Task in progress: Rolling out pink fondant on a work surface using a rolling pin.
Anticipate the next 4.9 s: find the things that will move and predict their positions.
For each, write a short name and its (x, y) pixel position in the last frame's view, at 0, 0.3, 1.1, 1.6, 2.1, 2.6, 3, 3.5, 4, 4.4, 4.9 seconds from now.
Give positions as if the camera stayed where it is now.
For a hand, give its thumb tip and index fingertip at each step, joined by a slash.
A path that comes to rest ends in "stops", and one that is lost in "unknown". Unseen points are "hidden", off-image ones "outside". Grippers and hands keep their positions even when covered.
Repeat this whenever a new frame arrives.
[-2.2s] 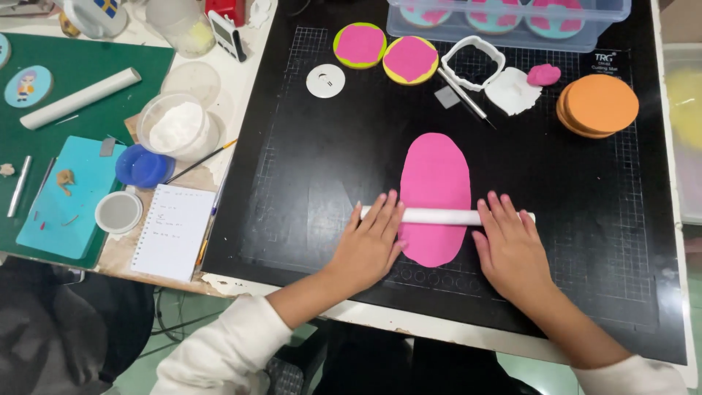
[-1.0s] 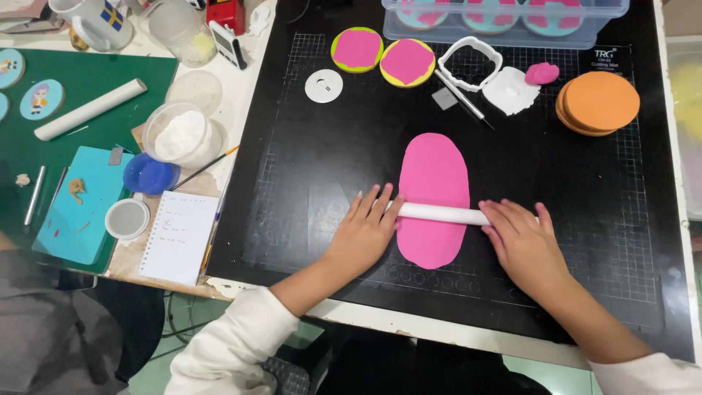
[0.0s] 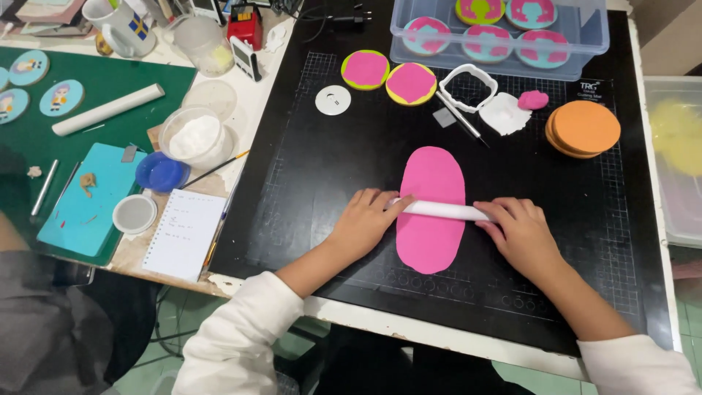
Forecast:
white rolling pin: (448, 211) (445, 180) (437, 190) (437, 180) (430, 216) (410, 266) (448, 306) (624, 211) (473, 177) (434, 172) (446, 184)
left hand: (392, 212)/(409, 198) (416, 174)/(405, 144) (390, 195)/(402, 173) (399, 155)/(396, 148) (405, 181)/(397, 153) (367, 263)/(373, 237) (423, 216)/(427, 183) (447, 330)/(433, 273) (464, 275)/(445, 226) (444, 192)/(450, 183) (410, 123)/(406, 97)
right hand: (481, 225)/(478, 205) (463, 175)/(481, 147) (470, 202)/(465, 176) (474, 180)/(473, 161) (445, 208)/(463, 181) (478, 294)/(438, 271) (518, 312)/(507, 307) (619, 270)/(653, 253) (525, 213)/(522, 184) (484, 183)/(476, 165) (463, 149)/(471, 123)

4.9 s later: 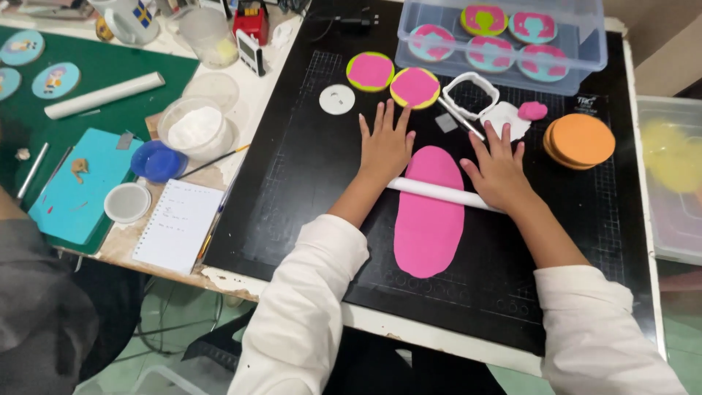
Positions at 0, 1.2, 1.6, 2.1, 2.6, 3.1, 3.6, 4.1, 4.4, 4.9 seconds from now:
white rolling pin: (444, 194) (441, 196) (444, 203) (422, 267) (437, 312) (500, 321) (528, 332) (529, 240) (454, 209) (444, 233)
left hand: (412, 132)/(409, 106) (391, 190)/(397, 178) (421, 149)/(417, 122) (381, 254)/(376, 222) (440, 208)/(446, 175) (466, 299)/(476, 255) (449, 234)/(443, 193) (451, 209)/(444, 174) (445, 275)/(434, 225) (408, 234)/(398, 194)
right hand: (462, 160)/(471, 135) (487, 217)/(471, 196) (473, 172)/(479, 156) (477, 289)/(459, 267) (497, 313)/(488, 307) (546, 335)/(552, 325) (562, 354)/(570, 336) (555, 279)/(569, 261) (498, 248)/(497, 219) (471, 247)/(474, 215)

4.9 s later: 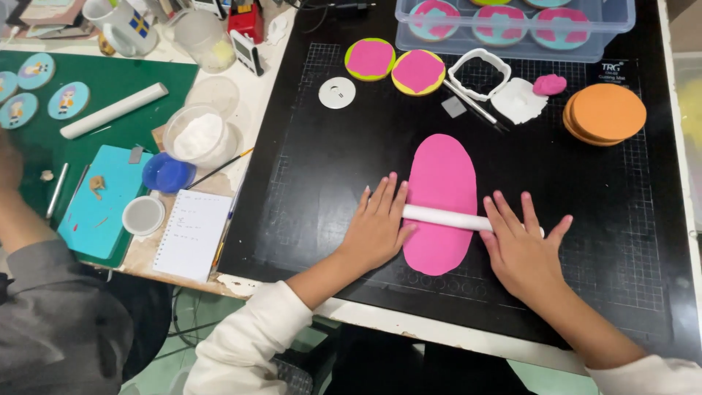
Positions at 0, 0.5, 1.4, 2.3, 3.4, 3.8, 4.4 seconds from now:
white rolling pin: (455, 221) (452, 156) (450, 140) (445, 187) (422, 276) (452, 286) (434, 188)
left hand: (417, 225)/(405, 184) (414, 94)/(399, 59) (425, 79)/(414, 41) (408, 158)/(406, 144) (389, 256)/(385, 221) (430, 226)/(428, 190) (471, 316)/(479, 277)
right hand: (485, 233)/(486, 199) (501, 90)/(514, 68) (485, 71)/(500, 41) (486, 182)/(487, 159) (454, 292)/(445, 269) (519, 305)/(510, 287) (480, 202)/(466, 180)

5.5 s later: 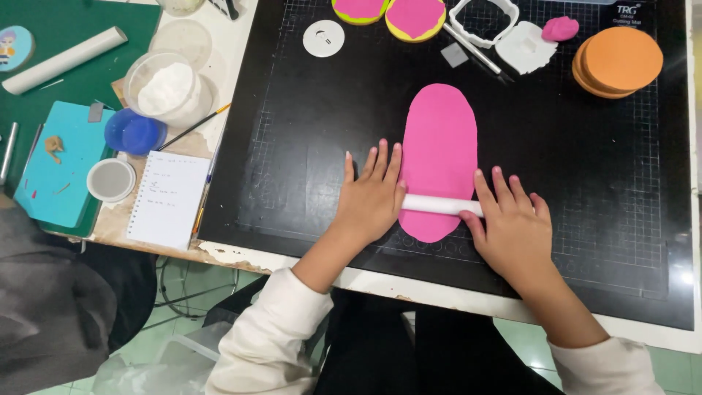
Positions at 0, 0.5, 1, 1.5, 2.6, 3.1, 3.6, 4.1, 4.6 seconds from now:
white rolling pin: (444, 205) (446, 245) (530, 186) (432, 177) (435, 207) (452, 167) (450, 158) (464, 105) (466, 136)
left hand: (402, 182)/(398, 148) (410, 250)/(405, 209) (465, 228)/(469, 174) (446, 291)/(464, 258) (368, 198)/(389, 183) (419, 138)/(403, 104) (403, 141)/(411, 138) (438, 68)/(422, 24) (396, 139)/(415, 119)
right hand: (464, 211)/(478, 173) (496, 262)/(472, 241) (581, 233)/(588, 206) (487, 203)/(476, 177) (490, 231)/(485, 203) (487, 136)/(510, 111) (492, 158)/(479, 143) (493, 54)/(529, 17) (497, 147)/(476, 131)

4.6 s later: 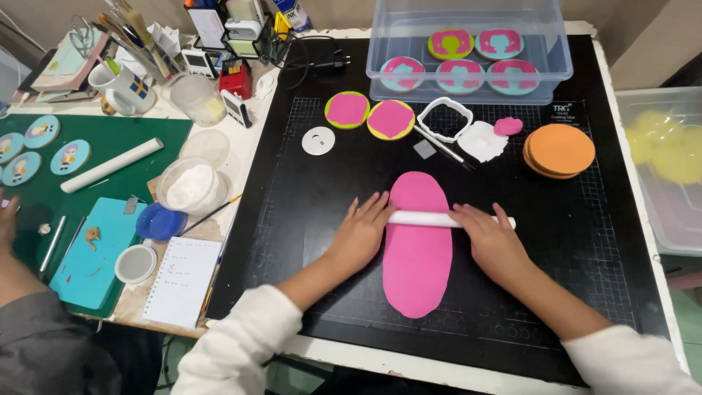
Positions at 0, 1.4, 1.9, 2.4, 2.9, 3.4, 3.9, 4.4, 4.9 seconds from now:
white rolling pin: (441, 221) (418, 204) (416, 173) (433, 199) (430, 183) (453, 196) (414, 189) (419, 195) (408, 250)
left hand: (381, 225)/(395, 208) (393, 207)/(374, 176) (384, 141)/(376, 110) (395, 205)/(385, 174) (400, 166)/(391, 147) (405, 197)/(415, 170) (383, 314)/(382, 275) (400, 142)/(398, 114) (372, 228)/(367, 207)
right hand: (470, 228)/(450, 215) (433, 200)/(435, 173) (427, 144)/(434, 116) (458, 210)/(468, 182) (444, 181)/(449, 155) (518, 217)/(510, 194) (454, 208)/(447, 191) (436, 169)/(444, 144) (429, 273)/(424, 240)

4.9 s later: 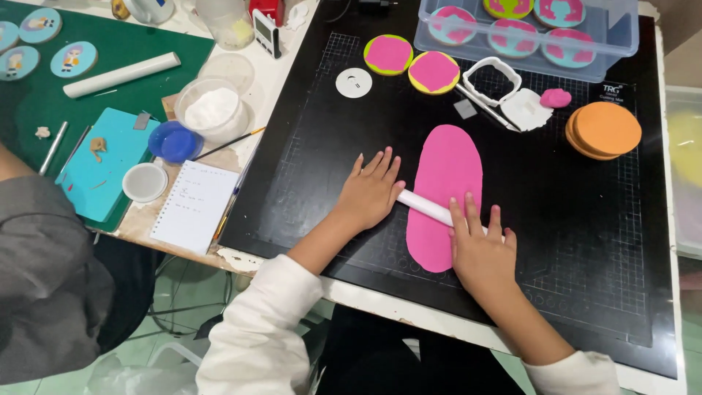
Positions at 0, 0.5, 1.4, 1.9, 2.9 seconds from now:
white rolling pin: (434, 211) (425, 238) (429, 236) (408, 264) (540, 219)
left hand: (404, 182)/(398, 161) (359, 223)/(381, 210) (403, 201)/(398, 181) (365, 245)/(371, 222) (426, 302)/(432, 273)
right hand: (454, 235)/(454, 202) (478, 263)/(443, 243) (458, 261)/(462, 229) (468, 305)/(431, 282) (569, 306)/(596, 290)

